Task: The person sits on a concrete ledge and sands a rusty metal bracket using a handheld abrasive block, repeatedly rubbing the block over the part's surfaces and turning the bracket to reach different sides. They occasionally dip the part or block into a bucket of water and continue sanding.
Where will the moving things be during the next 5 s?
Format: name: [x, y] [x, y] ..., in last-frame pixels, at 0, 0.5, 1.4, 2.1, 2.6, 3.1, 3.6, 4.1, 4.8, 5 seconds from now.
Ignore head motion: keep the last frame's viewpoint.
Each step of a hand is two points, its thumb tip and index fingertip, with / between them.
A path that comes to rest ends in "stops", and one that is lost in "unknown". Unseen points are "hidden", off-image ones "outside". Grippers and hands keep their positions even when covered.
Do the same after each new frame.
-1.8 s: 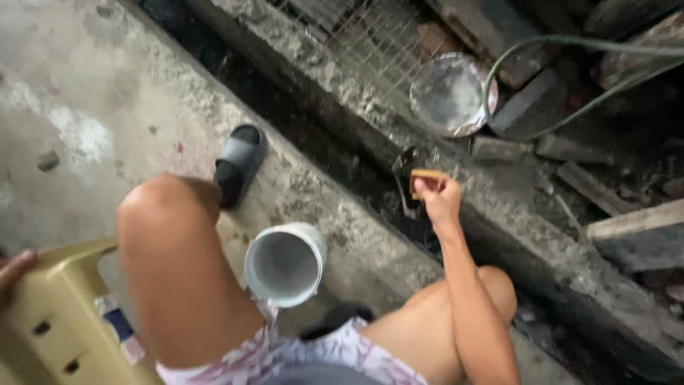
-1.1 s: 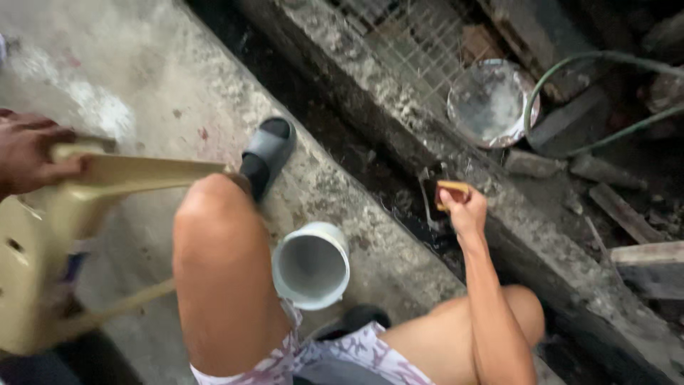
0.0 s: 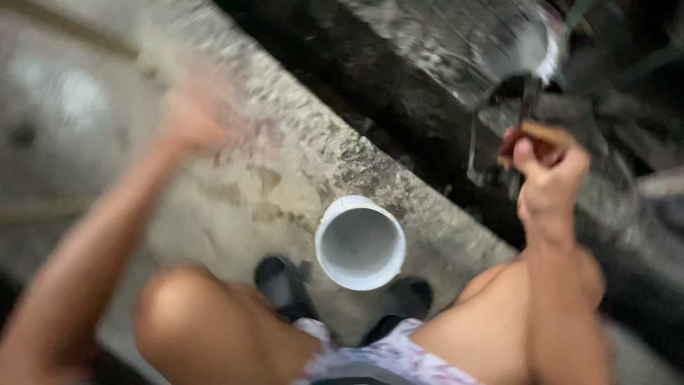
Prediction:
white plastic bucket: [360, 245] [358, 248] [266, 188] [264, 183] stops
metal bracket: [500, 130] [443, 151] [385, 165] [384, 173] [388, 173] [393, 180] [393, 182] stops
yellow sponge block with red-brown sandpaper: [537, 144] [449, 143] [380, 184] [389, 194] [425, 183] [398, 202] [397, 204] [396, 207] [410, 190] [397, 202]
left hand: [255, 111]/[244, 90] [352, 213]/[346, 216] [275, 147]/[295, 105] [372, 166]/[367, 164] [370, 174]/[363, 179] [370, 194]/[364, 196] [371, 196]/[364, 198] [372, 196]/[365, 198] [371, 185]/[364, 195] [372, 185]/[366, 195]
right hand: [526, 130]/[533, 120] [435, 154]/[441, 142] [382, 194]/[374, 173] [394, 210]/[383, 186] [410, 178]/[416, 171] [403, 186]/[414, 174] [394, 195]/[404, 182] [397, 197]/[406, 185] [403, 189]/[412, 178] [398, 193]/[407, 181]

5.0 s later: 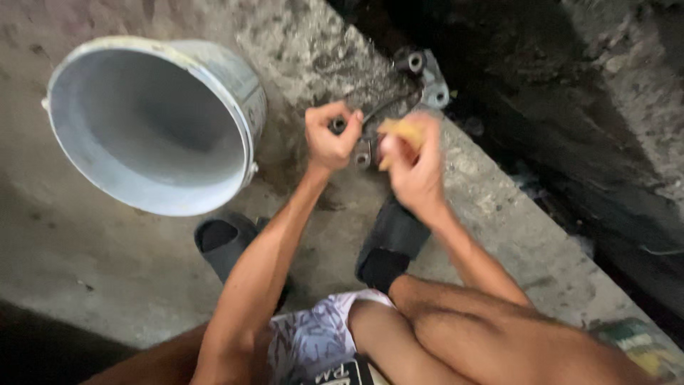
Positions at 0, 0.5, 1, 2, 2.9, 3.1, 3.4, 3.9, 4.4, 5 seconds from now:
yellow sponge block with red-brown sandpaper: [399, 141] [437, 118] [406, 142] [402, 141] [397, 143] [398, 149] [407, 143] [441, 110] [487, 102] [493, 94]
right hand: [401, 127]/[418, 107] [409, 126]/[425, 109] [403, 135]/[421, 114] [395, 137]/[413, 121] [389, 146]/[404, 128] [388, 148]/[401, 130] [400, 137]/[415, 118] [439, 106]/[458, 93] [477, 86]/[491, 74] [497, 93]/[496, 78]

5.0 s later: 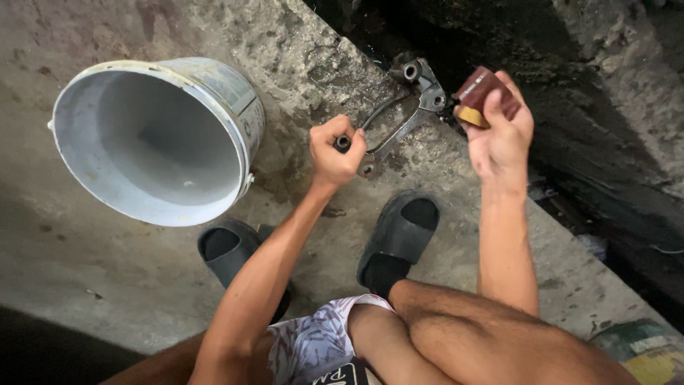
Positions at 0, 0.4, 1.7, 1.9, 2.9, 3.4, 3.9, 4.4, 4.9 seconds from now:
metal bracket: [392, 122] [392, 130] [357, 142] [353, 139] [345, 140] [377, 162] [375, 160] [397, 163] [401, 161]
yellow sponge block with red-brown sandpaper: [484, 97] [471, 121] [433, 136] [417, 139] [418, 137] [409, 135] [413, 137] [432, 132] [434, 128]
left hand: [359, 130]/[346, 142] [362, 146]/[349, 162] [351, 161]/[345, 176] [357, 168]/[349, 172] [325, 118]/[321, 74] [356, 138]/[365, 114] [375, 137]/[378, 112] [398, 101]/[393, 111] [409, 104]/[398, 116]
right hand: [488, 97]/[487, 82] [492, 108]/[475, 97] [445, 124]/[428, 117] [432, 133]/[416, 125] [425, 122]/[417, 116] [407, 120]/[418, 105] [407, 126]/[419, 110] [435, 117]/[452, 102] [429, 113]/[446, 98]

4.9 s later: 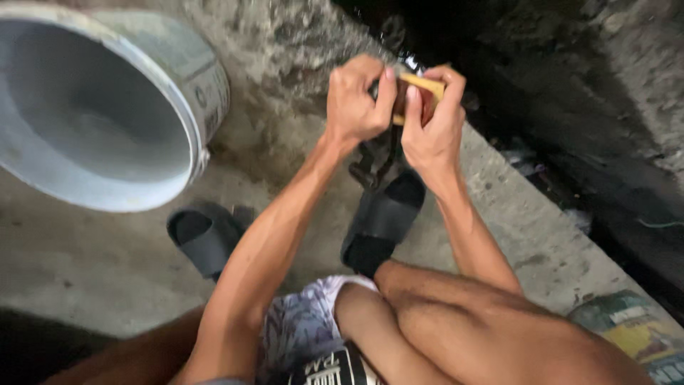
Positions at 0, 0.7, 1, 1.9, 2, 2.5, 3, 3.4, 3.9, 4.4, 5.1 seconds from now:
yellow sponge block with red-brown sandpaper: [418, 99] [410, 68] [407, 70] [426, 114] [424, 113] [420, 89] [414, 92] [404, 89] [400, 71] [407, 63] [389, 100]
left hand: [391, 71]/[379, 85] [385, 71]/[373, 86] [379, 73]/[368, 89] [367, 82]/[367, 91] [367, 82]/[368, 91] [370, 83]/[367, 92] [388, 94]/[374, 90] [385, 101]/[368, 91] [378, 97]/[363, 91] [378, 89]/[368, 90] [378, 110]/[372, 87]
right hand: [413, 81]/[432, 64] [403, 80]/[424, 57] [407, 75]/[432, 53] [406, 126]/[426, 101] [405, 122]/[419, 100] [402, 112]/[450, 51] [395, 120]/[442, 60] [406, 105]/[423, 65] [399, 93]/[395, 37] [398, 82]/[397, 36] [415, 100]/[406, 65]

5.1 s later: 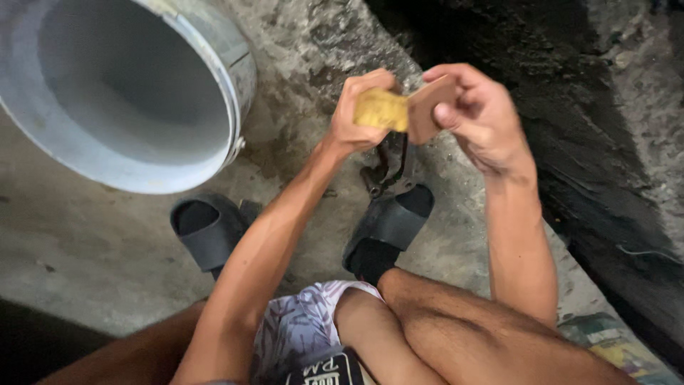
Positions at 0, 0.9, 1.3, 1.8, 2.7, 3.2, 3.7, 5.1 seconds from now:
yellow sponge block with red-brown sandpaper: [415, 110] [436, 104] [441, 107] [453, 112] [468, 119] [464, 130] [459, 117] [461, 125]
left hand: [401, 119]/[396, 97] [425, 105]/[392, 99] [393, 86]/[387, 98] [394, 87]/[386, 98] stops
right hand: [442, 113]/[434, 79] [425, 122]/[450, 75] [435, 103]/[453, 75] [474, 109]/[452, 80] [529, 102]/[462, 92] [463, 126]/[465, 96] [457, 126]/[463, 95] [451, 115]/[472, 108]

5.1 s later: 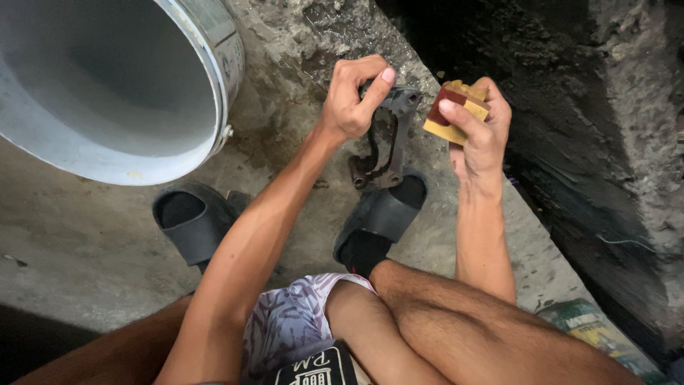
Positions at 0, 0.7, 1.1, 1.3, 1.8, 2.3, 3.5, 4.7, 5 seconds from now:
yellow sponge block with red-brown sandpaper: [455, 112] [456, 119] [453, 119] [452, 118] [456, 114] [449, 122] [429, 96] [447, 118] [434, 121]
left hand: [390, 73]/[374, 86] [391, 72]/[373, 86] [393, 72]/[374, 84] [392, 72]/[373, 85] [393, 72]/[375, 86] [394, 71]/[375, 84] [400, 73]/[391, 82] [388, 75]/[380, 88] [382, 79]/[380, 90]
right hand: [445, 102]/[466, 96] [442, 107]/[452, 108] [442, 110]/[460, 102] [439, 113]/[456, 99] [435, 109]/[452, 94] [425, 112]/[455, 107] [413, 98]/[439, 78] [420, 118]/[451, 94] [423, 126]/[432, 107]

